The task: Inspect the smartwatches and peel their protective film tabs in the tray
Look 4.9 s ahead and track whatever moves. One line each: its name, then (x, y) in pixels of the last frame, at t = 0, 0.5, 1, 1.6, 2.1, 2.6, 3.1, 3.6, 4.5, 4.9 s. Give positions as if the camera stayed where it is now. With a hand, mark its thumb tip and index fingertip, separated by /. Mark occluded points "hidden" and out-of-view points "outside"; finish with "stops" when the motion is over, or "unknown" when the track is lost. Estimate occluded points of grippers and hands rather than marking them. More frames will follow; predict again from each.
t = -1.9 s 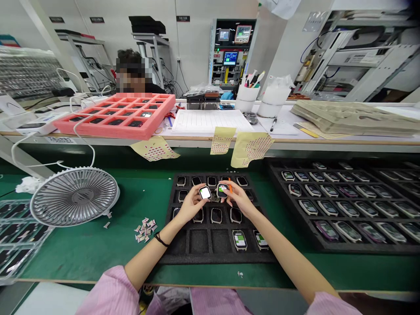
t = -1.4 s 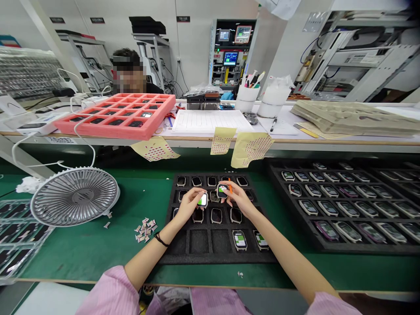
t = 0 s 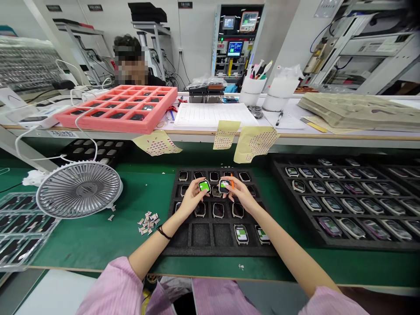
silver smartwatch: (204, 186) (204, 188) (204, 188) (211, 197) (209, 200) (210, 200) (210, 202) (208, 196) stops
silver smartwatch: (224, 186) (224, 186) (223, 187) (217, 192) (215, 198) (216, 199) (217, 200) (214, 194) stops
orange pry stick: (232, 182) (232, 183) (227, 186) (222, 190) (222, 193) (223, 195) (225, 196) (246, 187) (248, 192) (246, 192)
left hand: (208, 189)/(205, 179) (204, 185)/(205, 180) (208, 189)/(206, 182) (216, 203)/(217, 189) (215, 204)/(215, 190) (213, 204)/(216, 189) (213, 205)/(217, 190) (214, 202)/(213, 186) stops
right hand: (225, 185)/(221, 179) (225, 185)/(221, 180) (225, 184)/(220, 181) (216, 191)/(210, 185) (215, 196)/(207, 191) (216, 200)/(209, 194) (216, 204)/(209, 191) (249, 181)/(232, 190) (237, 188)/(226, 196) (234, 188)/(223, 197)

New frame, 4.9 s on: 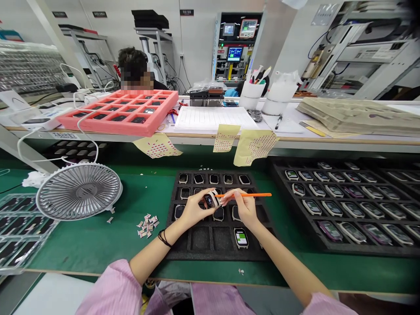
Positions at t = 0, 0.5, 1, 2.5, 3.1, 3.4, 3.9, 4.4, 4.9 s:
silver smartwatch: (209, 200) (208, 201) (207, 199) (181, 236) stops
silver smartwatch: (215, 199) (214, 199) (214, 197) (257, 212) stops
silver smartwatch: (241, 237) (241, 237) (241, 237) (242, 238) (246, 239) (247, 240) (251, 239) (220, 196) (208, 195)
silver smartwatch: hidden hidden hidden (262, 237) (263, 238) (267, 219) (257, 203) (240, 186) (221, 192)
orange pry stick: (245, 195) (242, 196) (228, 200) (273, 235) (274, 240) (281, 220) (269, 203) (253, 184) (235, 189)
left hand: (215, 208)/(215, 190) (214, 207)/(214, 190) (213, 204)/(214, 190) (238, 242)/(235, 230) (246, 241)/(239, 230) (247, 237)/(241, 232) (245, 230)/(249, 234) (217, 189)/(219, 189) (210, 196)/(211, 188)
right hand: (234, 191)/(223, 200) (232, 191)/(220, 201) (212, 203)/(224, 199) (268, 228)/(263, 228) (266, 229)/(258, 231) (271, 210)/(262, 212) (259, 194)/(252, 196) (238, 180)/(233, 179) (223, 186)/(219, 186)

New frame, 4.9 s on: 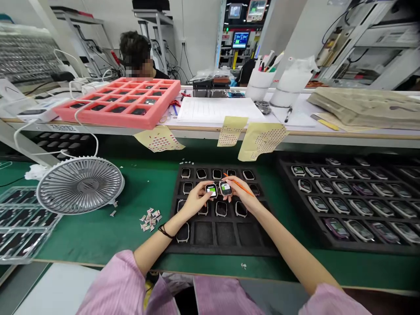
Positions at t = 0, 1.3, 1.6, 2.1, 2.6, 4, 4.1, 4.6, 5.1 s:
right hand: (227, 181)/(223, 182) (226, 186)/(222, 183) (226, 186)/(222, 182) (223, 192)/(220, 181) stops

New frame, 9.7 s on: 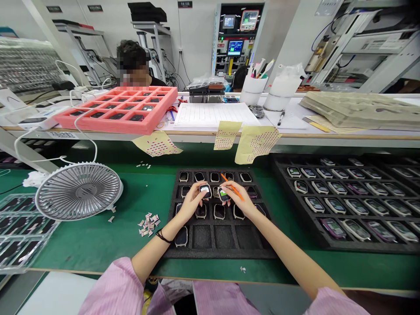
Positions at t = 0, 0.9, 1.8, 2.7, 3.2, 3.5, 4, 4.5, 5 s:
silver smartwatch: (205, 191) (205, 191) (205, 190) (211, 202) (211, 205) (211, 205) (204, 194) stops
silver smartwatch: (224, 193) (222, 193) (221, 191) (218, 201) (217, 204) (218, 205) (210, 193) stops
orange pry stick: (233, 187) (232, 186) (232, 187) (229, 200) (228, 201) (229, 201) (238, 193) stops
left hand: (207, 191)/(207, 183) (202, 186)/(207, 184) (209, 194)/(207, 182) (219, 211)/(218, 195) (219, 212)/(220, 196) (218, 212)/(220, 198) (213, 201)/(209, 185) stops
right hand: (222, 188)/(221, 188) (223, 188)/(221, 187) (223, 188)/(219, 185) (217, 203)/(207, 196) (216, 206)/(207, 195) (214, 208)/(207, 196) (241, 181)/(229, 194) stops

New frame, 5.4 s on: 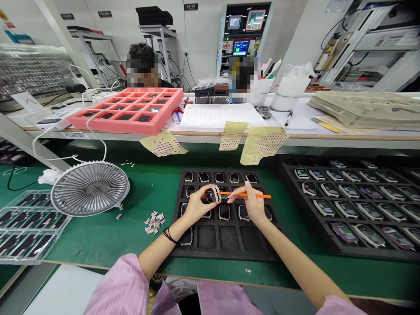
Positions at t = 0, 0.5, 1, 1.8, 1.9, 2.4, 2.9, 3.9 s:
silver smartwatch: (210, 195) (210, 196) (213, 200) (212, 192) (209, 190) (208, 212) (209, 239) (211, 236)
silver smartwatch: (217, 194) (217, 195) (220, 198) (224, 193) (223, 194) (230, 214) (226, 238) (232, 235)
orange pry stick: (245, 194) (244, 197) (229, 194) (234, 191) (235, 191) (243, 210) (238, 246) (261, 229)
silver smartwatch: (188, 177) (188, 177) (188, 177) (188, 177) (188, 177) (188, 177) (188, 177) (205, 171)
left hand: (219, 203)/(216, 187) (218, 203)/(216, 188) (220, 205)/(221, 191) (217, 199)/(212, 186) (215, 197)/(209, 184) (211, 218)/(209, 203) (207, 233)/(212, 221) (203, 176)/(205, 168)
right hand: (246, 183)/(232, 196) (245, 185)/(230, 198) (217, 202)/(229, 200) (225, 191)/(236, 197) (225, 193)/(236, 197) (229, 210)/(243, 218) (229, 246)/(231, 257) (255, 227)/(246, 219)

